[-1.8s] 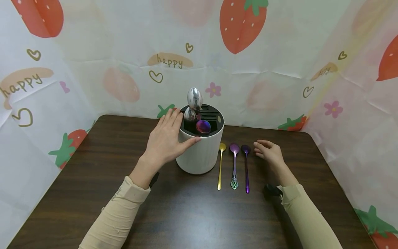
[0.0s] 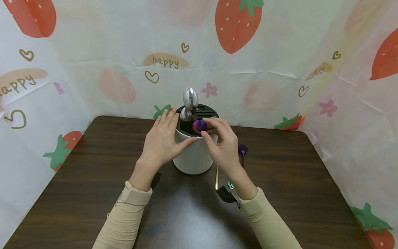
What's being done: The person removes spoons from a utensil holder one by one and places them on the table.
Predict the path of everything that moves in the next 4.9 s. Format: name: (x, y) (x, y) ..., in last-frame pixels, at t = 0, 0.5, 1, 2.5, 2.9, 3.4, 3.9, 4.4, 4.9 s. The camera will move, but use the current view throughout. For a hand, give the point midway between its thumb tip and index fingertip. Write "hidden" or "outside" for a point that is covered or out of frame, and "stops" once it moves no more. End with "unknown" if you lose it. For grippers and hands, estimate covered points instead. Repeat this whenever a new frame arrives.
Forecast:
iridescent purple spoon with blue handle: (198, 126) (199, 126) (200, 124) (233, 111) (250, 112) (269, 124) (264, 142) (262, 155) (260, 162)
right hand: (200, 126) (197, 125) (202, 122) (245, 105) (269, 104) (289, 110) (275, 119) (261, 129) (255, 137)

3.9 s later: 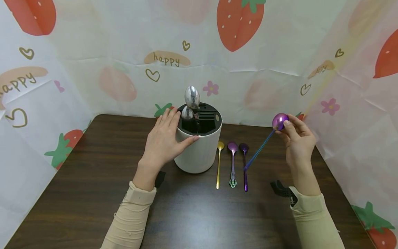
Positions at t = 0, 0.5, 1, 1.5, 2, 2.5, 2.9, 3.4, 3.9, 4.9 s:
iridescent purple spoon with blue handle: (266, 141) (263, 154) (261, 161) (257, 164) (255, 165) (255, 165) (254, 161) stops
right hand: (277, 118) (263, 128) (256, 135) (253, 141) (252, 143) (253, 144) (254, 141) (252, 127) (241, 111) (203, 100)

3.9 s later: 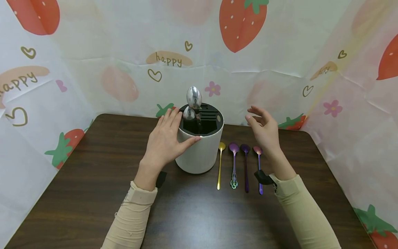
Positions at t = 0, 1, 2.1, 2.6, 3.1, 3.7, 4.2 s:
silver spoon with black patterned handle: (197, 109) (197, 109) (199, 109) (204, 110) (215, 106) (230, 100) (246, 99)
right hand: (243, 111) (205, 101) (198, 99) (207, 96) (222, 91) (245, 86) (265, 87)

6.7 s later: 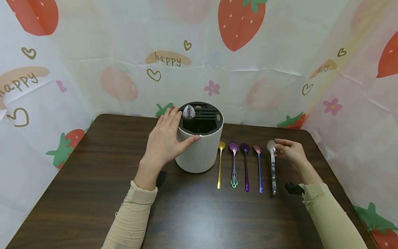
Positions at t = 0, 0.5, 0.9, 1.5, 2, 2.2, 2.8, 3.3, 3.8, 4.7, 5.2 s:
right hand: (267, 141) (266, 145) (264, 146) (268, 149) (271, 137) (268, 128) (245, 110) (219, 107) (199, 109) (188, 112) (190, 111)

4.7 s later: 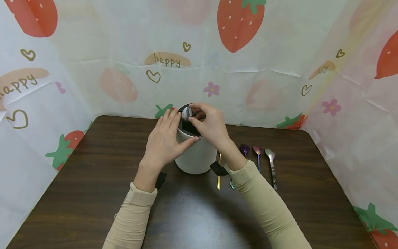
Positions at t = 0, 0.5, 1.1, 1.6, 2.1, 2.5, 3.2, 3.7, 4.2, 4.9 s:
silver spoon with pink handle: (187, 115) (190, 115) (195, 118) (205, 113) (220, 106) (237, 107) (264, 124) (281, 148) (287, 161) (286, 169)
right hand: (188, 113) (190, 112) (197, 107) (214, 99) (234, 93) (255, 94) (279, 109) (284, 126) (283, 136) (278, 147)

